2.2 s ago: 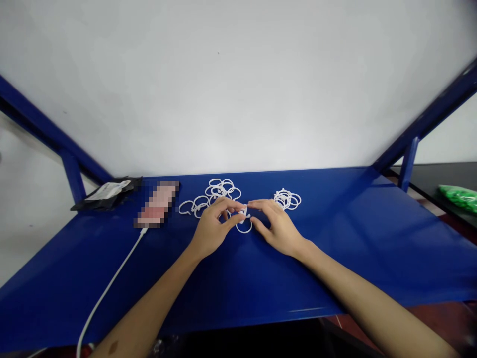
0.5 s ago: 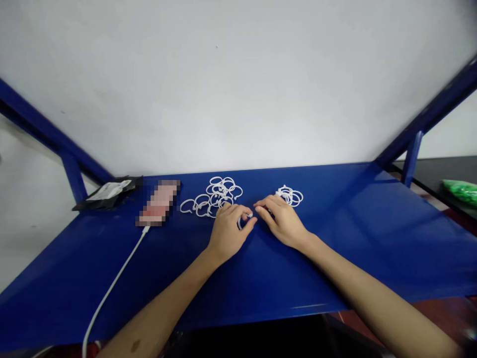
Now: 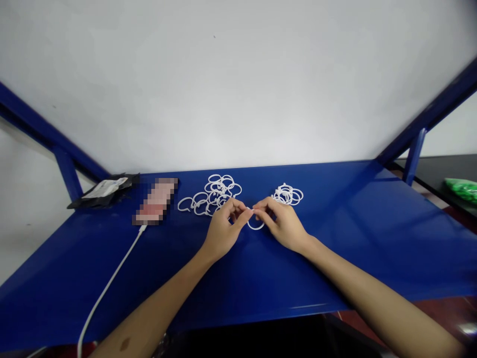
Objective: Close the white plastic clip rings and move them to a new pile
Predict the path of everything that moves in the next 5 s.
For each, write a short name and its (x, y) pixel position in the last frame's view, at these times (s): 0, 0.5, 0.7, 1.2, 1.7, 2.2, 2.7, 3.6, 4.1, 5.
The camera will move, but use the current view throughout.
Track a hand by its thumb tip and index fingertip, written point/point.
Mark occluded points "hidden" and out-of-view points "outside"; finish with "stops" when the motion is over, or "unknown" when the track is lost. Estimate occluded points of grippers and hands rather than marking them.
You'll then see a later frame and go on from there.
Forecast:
white plastic clip ring: (256, 220) (257, 228) (256, 231) (274, 194) hidden hidden hidden hidden hidden hidden
white plastic clip ring: (235, 190) (235, 190) (235, 190) (235, 190) (236, 195) (254, 210) (257, 215) hidden hidden hidden
white plastic clip ring: hidden hidden hidden hidden hidden hidden hidden (223, 205) (228, 204) (253, 222)
left hand: (250, 210)/(245, 215) (253, 214)/(247, 220) (253, 216)/(246, 226) (231, 202)/(230, 194) (237, 207)/(237, 199) (243, 210)/(248, 209) (245, 210)/(249, 207) (213, 198)/(219, 189) (230, 212)/(231, 209) (243, 211)/(248, 207)
right hand: (255, 210)/(254, 212) (253, 216)/(255, 222) (254, 221)/(254, 226) (276, 187)/(270, 186) (275, 189)/(272, 178) (259, 204)/(251, 197) (255, 208)/(252, 210) (272, 190)/(268, 190) (263, 199)/(259, 193) (253, 214)/(250, 217)

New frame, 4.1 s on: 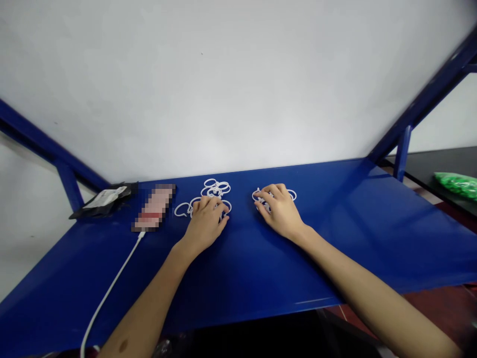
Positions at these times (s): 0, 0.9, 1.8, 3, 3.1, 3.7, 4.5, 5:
white plastic clip ring: (224, 207) (247, 223) hidden hidden hidden hidden hidden hidden
white plastic clip ring: hidden hidden hidden (223, 197) (223, 196) (236, 200) (243, 208) (248, 213)
left hand: (226, 215)/(228, 212) (237, 213)/(241, 209) (219, 205)/(222, 188) (221, 201)/(222, 193) (220, 200)/(222, 196) (231, 203)/(234, 203) (239, 211)/(239, 199) (238, 210)/(240, 207)
right hand: (257, 201)/(253, 195) (247, 216)/(245, 219) (266, 191)/(263, 188) (253, 205)/(251, 203) (253, 206)/(251, 202) (246, 214)/(242, 196) (249, 210)/(244, 209) (250, 210)/(242, 205)

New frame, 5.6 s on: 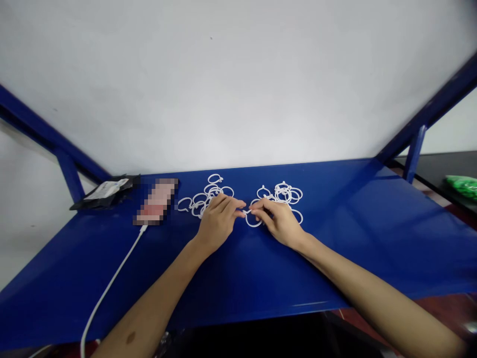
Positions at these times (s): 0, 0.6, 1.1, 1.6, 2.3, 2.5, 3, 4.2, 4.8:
white plastic clip ring: (254, 218) (265, 203) hidden hidden hidden hidden hidden hidden hidden
white plastic clip ring: (215, 179) (215, 179) (215, 179) (217, 178) (256, 211) (258, 213) (255, 224) hidden hidden
white plastic clip ring: (227, 192) (227, 192) (227, 192) (227, 192) (227, 192) (227, 192) (227, 192) (228, 195) (253, 207)
left hand: (242, 207)/(244, 209) (229, 198)/(227, 186) (217, 192)/(217, 186) (219, 181)/(222, 179) (252, 210)/(245, 213) (250, 208)/(245, 210) (246, 208)/(242, 217) (228, 202)/(229, 200) (243, 212)/(251, 216)
right hand: (254, 210)/(251, 213) (263, 198)/(258, 198) (264, 195)/(260, 190) (261, 200)/(257, 194) (257, 208)/(249, 205) (257, 206)/(250, 205) (254, 215)/(248, 219) (260, 203)/(254, 196) (257, 206)/(249, 197)

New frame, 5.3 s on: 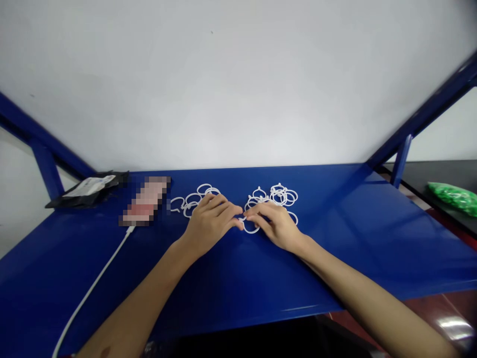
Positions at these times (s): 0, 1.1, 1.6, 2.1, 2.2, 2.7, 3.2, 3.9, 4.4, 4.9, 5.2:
white plastic clip ring: hidden hidden (246, 212) (248, 223) (248, 223) (247, 223) (252, 213) hidden hidden hidden hidden
white plastic clip ring: hidden hidden hidden hidden hidden hidden hidden hidden (229, 203) (238, 211) (238, 210)
left hand: (244, 216)/(239, 217) (218, 200)/(219, 202) (238, 211)/(243, 206) (241, 212)/(245, 211) (240, 212)/(246, 211) (236, 208)/(241, 214) (221, 198)/(225, 195) (209, 194)/(209, 197) (223, 195)/(225, 196) (236, 205)/(238, 202) (231, 201)/(225, 211)
right hand: (250, 216)/(245, 219) (259, 199)/(254, 193) (249, 211)/(244, 199) (249, 215)/(247, 218) (249, 214)/(248, 218) (249, 214)/(249, 217) (253, 207)/(251, 210) (259, 201)/(253, 194) (250, 211)/(245, 198) (249, 213)/(247, 210) (250, 211)/(247, 208)

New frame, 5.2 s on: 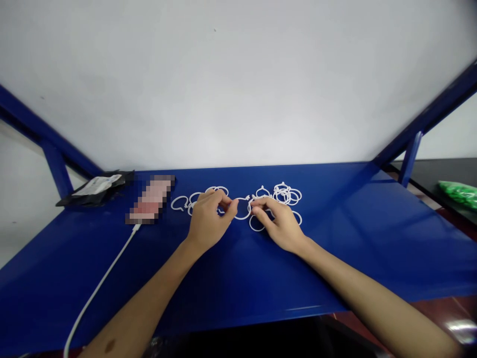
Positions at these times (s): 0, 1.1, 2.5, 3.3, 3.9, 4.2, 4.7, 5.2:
white plastic clip ring: (241, 209) (252, 233) hidden hidden hidden hidden hidden hidden
white plastic clip ring: hidden (212, 193) (215, 189) (249, 222) (251, 224) (249, 231) hidden hidden
left hand: (235, 200)/(229, 210) (253, 219)/(238, 224) (220, 198)/(219, 198) (245, 208)/(245, 206) (244, 209)/(245, 216) (244, 210)/(243, 220) (216, 198)/(223, 196) (223, 200)/(230, 194)
right hand: (253, 210)/(251, 207) (253, 223)/(247, 230) (260, 204)/(254, 194) (254, 214)/(249, 214) (252, 215)/(251, 219) (251, 223)/(247, 227) (267, 195)/(263, 194) (260, 202)/(255, 196)

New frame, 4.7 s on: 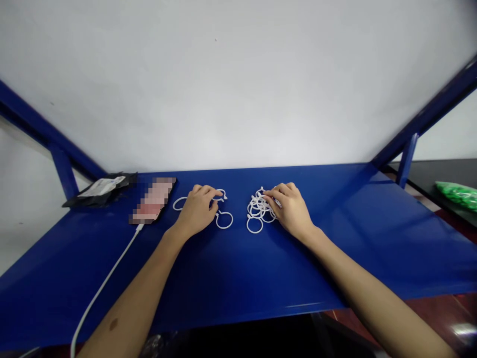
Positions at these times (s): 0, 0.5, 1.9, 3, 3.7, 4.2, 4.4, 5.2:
white plastic clip ring: (219, 195) (221, 199) (241, 229) hidden hidden hidden hidden hidden
white plastic clip ring: (224, 220) (224, 220) hidden (253, 224) (252, 233) hidden hidden hidden
white plastic clip ring: hidden hidden hidden hidden hidden (206, 215) (215, 211) (249, 212)
left hand: (216, 199)/(223, 197) (223, 201)/(230, 195) (249, 215)/(247, 220) (248, 220)/(253, 215) (246, 220)/(245, 217) (197, 204)/(207, 199) (205, 201)/(210, 202) (241, 210)/(240, 218)
right hand: (266, 196)/(262, 195) (259, 203)/(253, 197) (251, 224)/(247, 228) (252, 214)/(249, 211) (250, 224)/(246, 228) (266, 196)/(260, 190) (261, 201)/(256, 192) (248, 217)/(252, 225)

